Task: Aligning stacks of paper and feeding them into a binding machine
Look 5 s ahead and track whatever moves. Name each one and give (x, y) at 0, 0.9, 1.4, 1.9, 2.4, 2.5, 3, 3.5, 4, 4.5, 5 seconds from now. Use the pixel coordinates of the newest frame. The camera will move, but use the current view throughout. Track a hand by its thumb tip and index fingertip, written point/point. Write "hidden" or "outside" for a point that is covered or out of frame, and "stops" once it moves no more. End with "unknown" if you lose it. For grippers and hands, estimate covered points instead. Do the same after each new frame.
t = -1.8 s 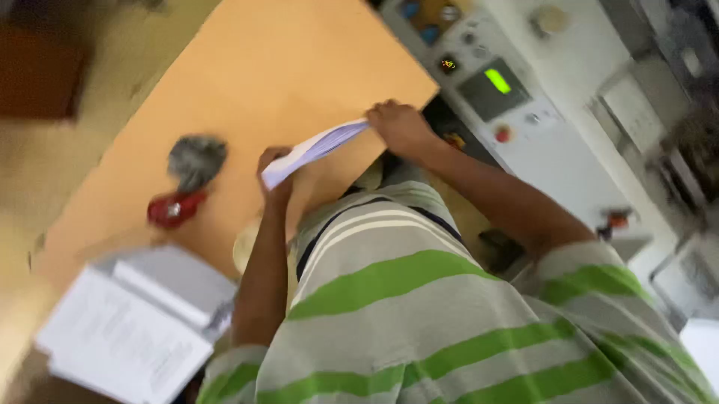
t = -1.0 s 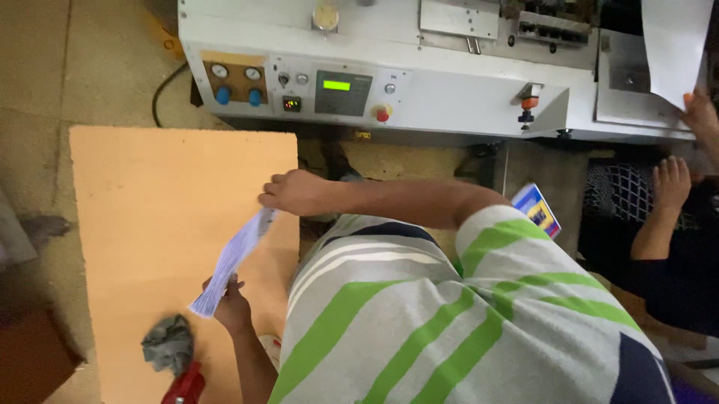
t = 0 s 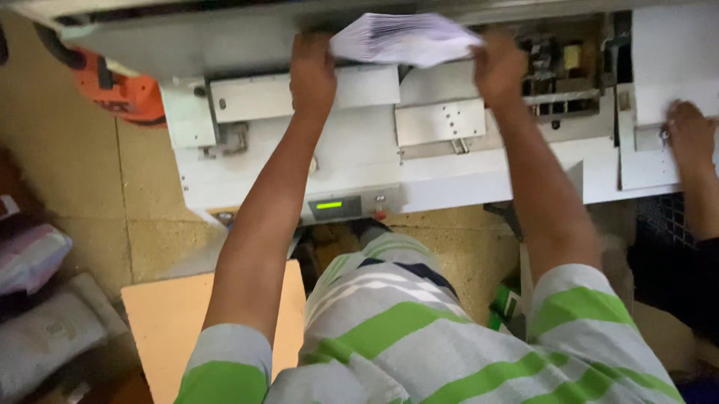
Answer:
stack of printed white pages: (404, 39) (326, 59) (301, 62) (248, 63) outside stops
left hand: (326, 61)/(332, 35) (261, 64)/(264, 65) (312, 249)/(312, 241) (299, 281)/(299, 272) (317, 282)/(318, 271) (314, 284)/(316, 273) (310, 291)/(314, 278) (308, 319)/(311, 303) (308, 342)/(306, 326) outside outside
right hand: (474, 45)/(479, 46) (395, 62)/(381, 50) (390, 64)/(377, 53) (322, 67)/(313, 59) (452, 11)/outside outside outside (404, 154)/(398, 137) (330, 291)/(310, 263) (235, 403)/(226, 395) outside

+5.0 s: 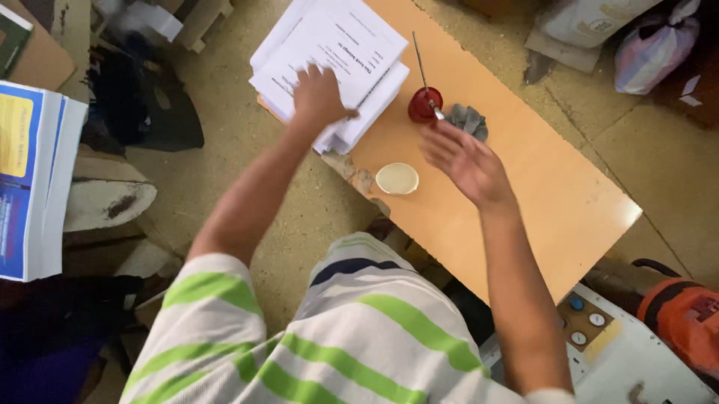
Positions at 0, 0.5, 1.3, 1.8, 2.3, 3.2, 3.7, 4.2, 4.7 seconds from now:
stack of printed white pages: (331, 58) (323, 59) (512, 219) (492, 232) (490, 237) (518, 262) (537, 280) (528, 285) (536, 284)
left hand: (357, 108)/(326, 66) (343, 104)/(334, 85) (461, 203)/(455, 196) (447, 220)/(450, 207) (459, 208)/(462, 202) (495, 232)/(508, 224) (499, 241)/(525, 229) (499, 239)/(514, 230) (498, 234)/(509, 228)
right hand: (467, 141)/(439, 124) (368, 48)/(369, 58) (502, 264)/(511, 268) (465, 267)/(473, 274) (472, 261)/(472, 267) (509, 284)/(516, 284) (513, 305)/(530, 314) (512, 307)/(528, 320) (519, 305)/(531, 318)

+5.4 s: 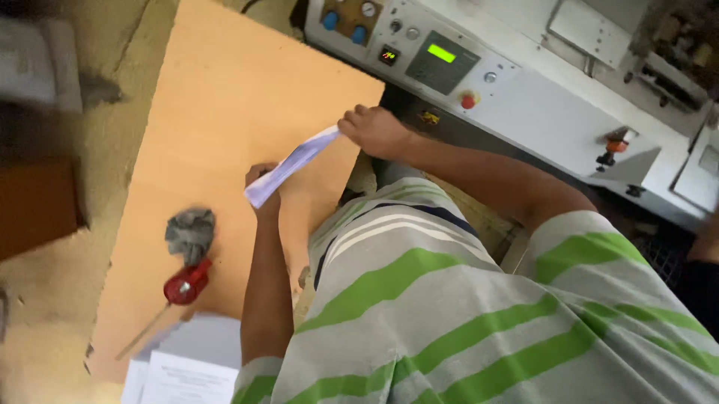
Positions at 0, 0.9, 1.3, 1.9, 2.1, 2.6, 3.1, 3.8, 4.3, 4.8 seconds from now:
stack of printed white pages: (294, 163) outside outside outside outside outside hidden hidden hidden hidden
stack of printed white pages: (189, 382) (189, 382) (189, 382) (189, 382) (189, 382) (189, 382) (189, 382) (201, 372) (150, 338) (262, 161)
left hand: (282, 173)/(274, 168) outside outside outside outside (399, 96)/(400, 91) (147, 325)/(145, 319) (183, 382)/(145, 367) outside (248, 226)/(242, 236)
right hand: (350, 131)/(345, 128) outside outside outside outside outside unknown

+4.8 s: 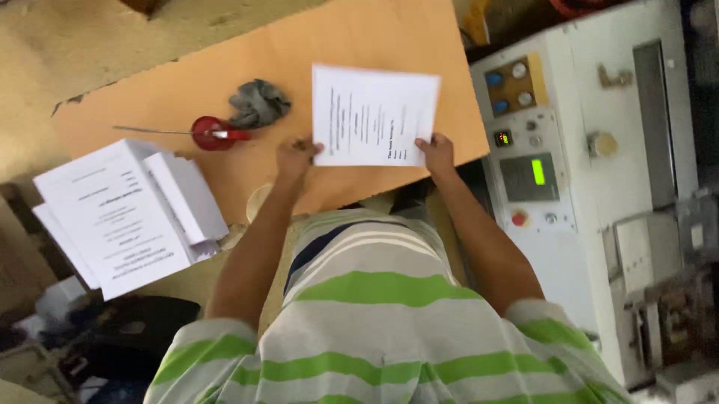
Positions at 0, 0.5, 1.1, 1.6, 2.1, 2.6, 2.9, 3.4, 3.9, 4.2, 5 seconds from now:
stack of printed white pages: (374, 117) (380, 129) (385, 116) (393, 150) (405, 103) (393, 113) (404, 97) (401, 134) (402, 137) (401, 139) (392, 140)
left hand: (324, 148)/(312, 150) (355, 153)/(339, 141) (350, 129)/(347, 122) (350, 148)/(335, 106) (360, 128)/(360, 118) (351, 127)/(340, 100) (356, 120)/(355, 103) (357, 140)/(349, 125) (359, 140)/(351, 130) (360, 140)/(353, 131) (362, 136)/(361, 133)
right hand: (414, 143)/(422, 138) (411, 149)/(417, 150) (417, 133)/(421, 127) (430, 154)/(448, 127) (434, 137)/(440, 124) (420, 133)/(435, 115) (433, 123)/(437, 110) (425, 150)/(442, 138) (424, 151)/(444, 148) (425, 150)/(442, 149) (452, 153)/(450, 149)

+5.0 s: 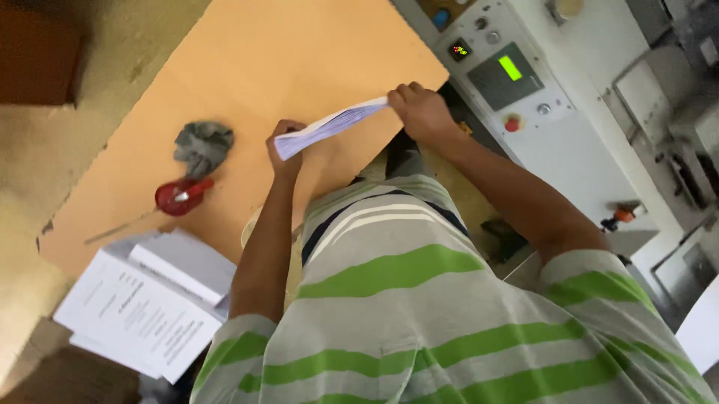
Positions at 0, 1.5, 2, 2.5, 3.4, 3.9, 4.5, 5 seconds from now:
stack of printed white pages: (331, 125) outside outside outside outside hidden hidden hidden
stack of printed white pages: (137, 315) (137, 315) (137, 315) (137, 315) (137, 315) (172, 304) (168, 307) (156, 305)
left hand: (306, 130)/(303, 129) outside unknown
right hand: (398, 105)/(394, 103) outside (715, 22)/outside outside outside (553, 17)/(550, 16) (180, 253)/(181, 243) (148, 261)/(156, 247)

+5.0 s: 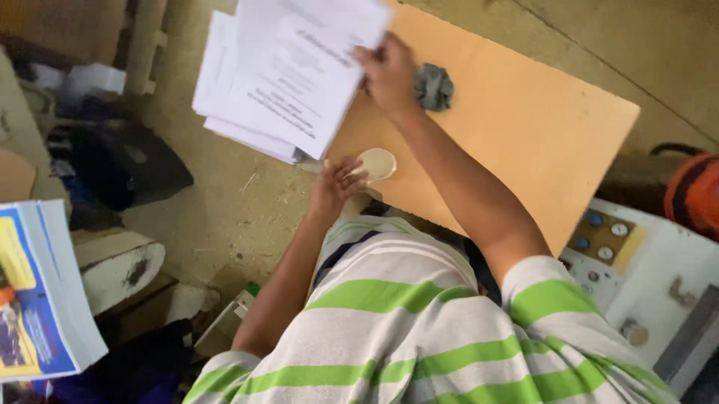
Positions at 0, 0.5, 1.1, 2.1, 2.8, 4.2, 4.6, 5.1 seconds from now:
stack of printed white pages: (309, 67) (515, 180) (550, 182) (557, 230) (568, 224) (579, 249) (577, 231) (541, 214)
left hand: (325, 161)/(350, 159) (443, 174)/(442, 164) (471, 161)/(473, 155) (487, 177)/(507, 136) (467, 167)/(489, 147) (503, 189)/(503, 167) (494, 178)/(506, 171) (482, 181)/(485, 169)
right hand: (355, 50)/(368, 54) (511, 222)/(516, 224) (530, 226)/(528, 224) (522, 235)/(560, 240) (531, 241)/(570, 247) (532, 245)/(547, 249) (544, 244)/(559, 253) (544, 251)/(551, 248)

